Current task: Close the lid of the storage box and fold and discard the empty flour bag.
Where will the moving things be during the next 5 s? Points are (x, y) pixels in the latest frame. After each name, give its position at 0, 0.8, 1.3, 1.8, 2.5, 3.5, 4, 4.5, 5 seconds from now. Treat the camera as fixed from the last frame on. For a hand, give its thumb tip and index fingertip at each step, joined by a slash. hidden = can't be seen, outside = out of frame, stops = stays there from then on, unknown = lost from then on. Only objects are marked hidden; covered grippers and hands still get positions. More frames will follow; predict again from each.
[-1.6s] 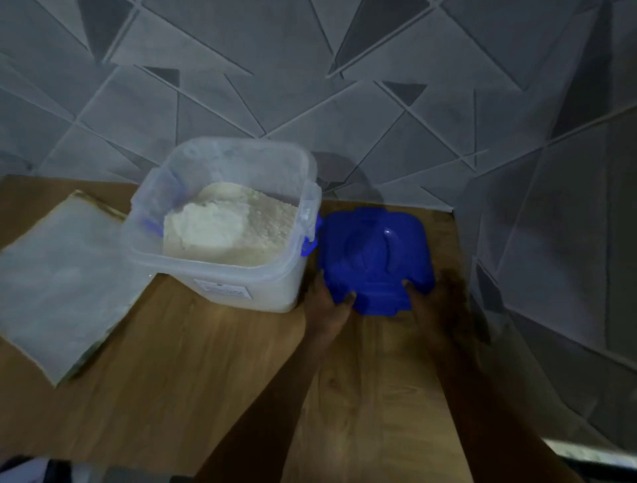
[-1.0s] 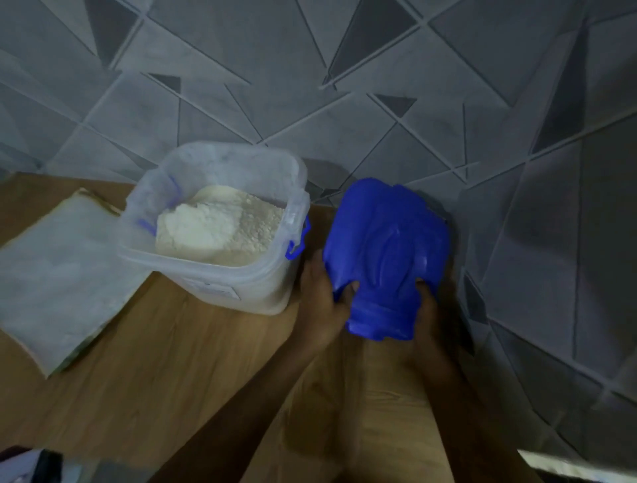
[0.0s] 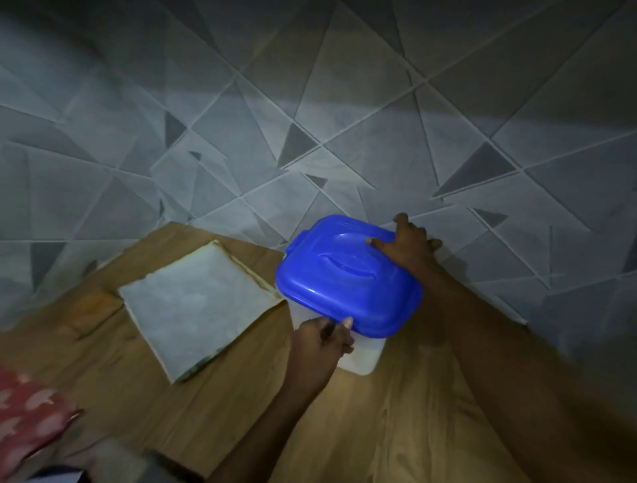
blue plastic lid: (348, 273) (354, 267) (348, 269) (356, 272) (358, 276) (366, 275) (382, 261) (389, 253) (390, 249)
translucent flour storage box: (356, 349) (342, 328) (339, 331) (351, 336) (349, 338) (350, 340) (363, 324) (372, 316) (378, 305)
left hand: (349, 319)/(349, 337) (311, 246)/(298, 244) (319, 247)/(308, 241) (322, 262)/(313, 254) (323, 255)/(313, 248) (323, 248)/(313, 256) (346, 242)/(329, 223) (345, 228)/(331, 218) (293, 290)/(289, 275)
right hand: (365, 236)/(394, 224) (404, 271)/(408, 267) (406, 277)/(396, 279) (420, 268)/(423, 284) (404, 260)/(428, 273) (401, 257)/(426, 266) (415, 261)/(438, 252) (422, 252)/(447, 252) (353, 323)/(350, 331)

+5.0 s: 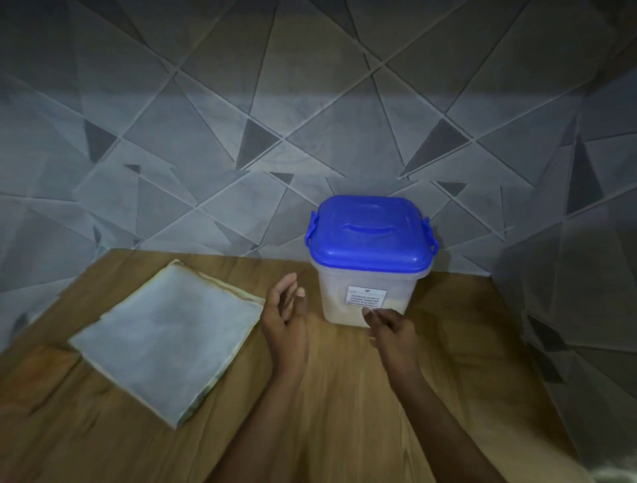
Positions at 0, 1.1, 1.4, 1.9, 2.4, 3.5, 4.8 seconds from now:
empty flour bag: (169, 337) (169, 337) (163, 336) (170, 334) (191, 332) (199, 341) (173, 297)
left hand: (300, 292)/(292, 277) (124, 340)/(124, 333) (128, 325)/(121, 308) (122, 305)/(112, 299) (159, 308)/(165, 304) (176, 322)/(172, 322) (121, 331)/(141, 323)
right hand: (366, 311)/(366, 319) (218, 348)/(228, 347) (217, 351)/(238, 340) (228, 346)/(237, 338) (221, 342)/(228, 334) (233, 334)/(242, 325) (221, 322)/(214, 311)

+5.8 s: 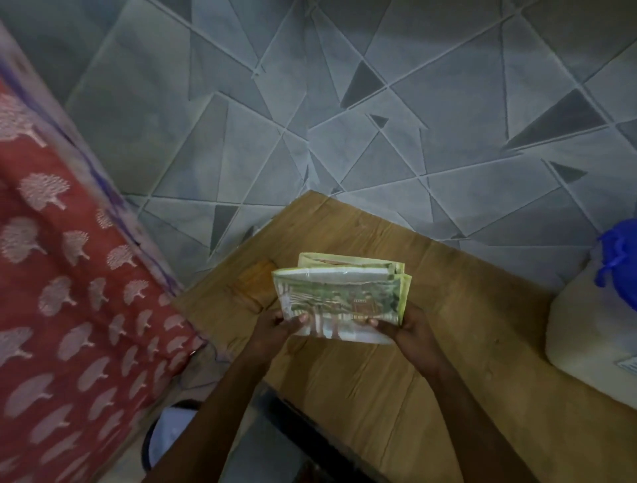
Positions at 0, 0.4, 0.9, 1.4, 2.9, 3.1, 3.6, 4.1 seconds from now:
empty flour bag: (340, 299) (274, 350) (118, 417) (120, 415) (180, 424) (171, 435) (171, 438) (181, 435)
lavender plastic dustpan: (171, 430) (171, 430) (171, 430) (171, 430) (112, 452) (124, 447) (144, 432) (149, 428)
left hand: (306, 316)/(309, 310) (238, 378)/(240, 384) (100, 446)/(94, 456) (86, 467)/(87, 464) outside outside outside/(131, 482) (141, 481)/(138, 476)
right hand: (374, 320)/(375, 299) (318, 357)/(312, 327) (185, 406)/(177, 376) (173, 425)/(164, 406) (203, 430)/(205, 419) (195, 436)/(196, 425) (184, 446)/(200, 427) (187, 452)/(193, 426)

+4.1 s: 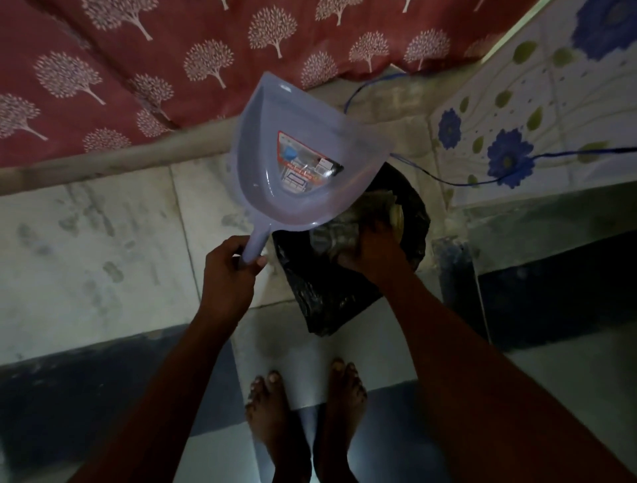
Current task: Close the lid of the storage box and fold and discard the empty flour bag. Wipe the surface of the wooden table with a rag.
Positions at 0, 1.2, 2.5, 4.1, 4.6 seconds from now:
empty flour bag: (353, 227) hidden (372, 241) stops

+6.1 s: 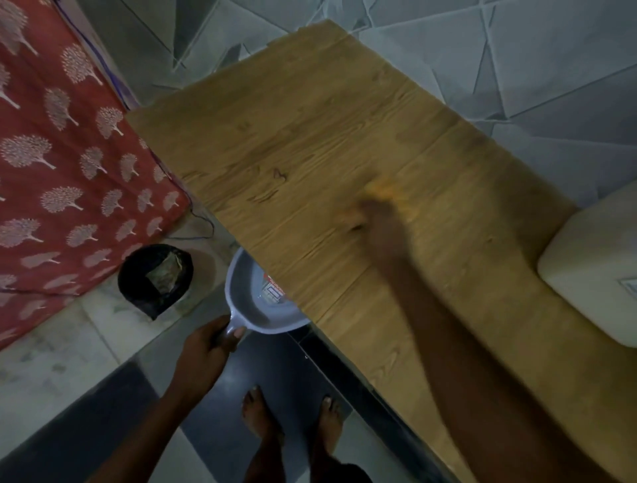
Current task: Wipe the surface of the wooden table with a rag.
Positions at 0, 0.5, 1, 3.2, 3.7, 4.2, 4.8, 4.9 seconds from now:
lavender plastic dustpan: (259, 299) (262, 293) (258, 295) (330, 370) (339, 379) (316, 381) (364, 421) (347, 424)
orange rag: (378, 202) (438, 156) (281, 249) hidden hidden (365, 392) (418, 355) (388, 426)
left hand: (241, 323)/(243, 339) (249, 316)/(257, 329) (241, 320)/(245, 329) (317, 401)/(328, 413) (330, 410)/(334, 424) (331, 434)/(323, 423) (348, 470)/outside (349, 468)/outside
right hand: (368, 226)/(367, 210) (428, 176)/(431, 162) (290, 273)/(275, 257) unknown

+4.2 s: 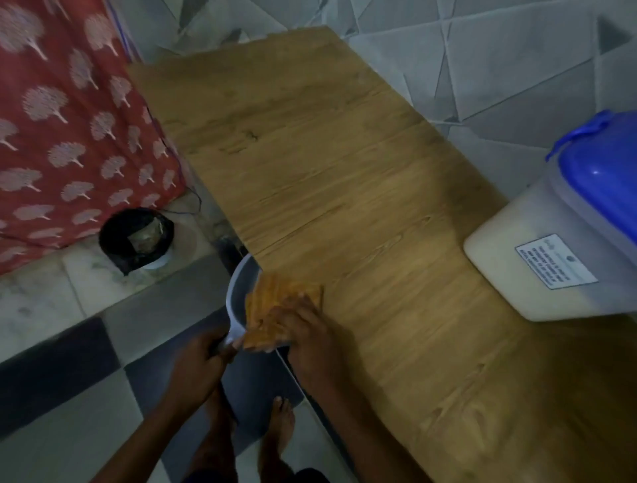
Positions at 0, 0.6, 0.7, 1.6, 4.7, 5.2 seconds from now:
lavender plastic dustpan: (240, 296) (277, 338) (260, 337) (307, 393) outside outside
orange rag: (279, 307) (334, 287) (291, 336) (428, 346) hidden hidden
left hand: (240, 335)/(242, 338) (251, 371)/(237, 394) (254, 373)/(243, 397) (277, 432)/(267, 453) outside outside
right hand: (291, 321)/(275, 304) (335, 319)/(332, 300) (298, 365)/(286, 347) (445, 371)/(432, 345) unknown

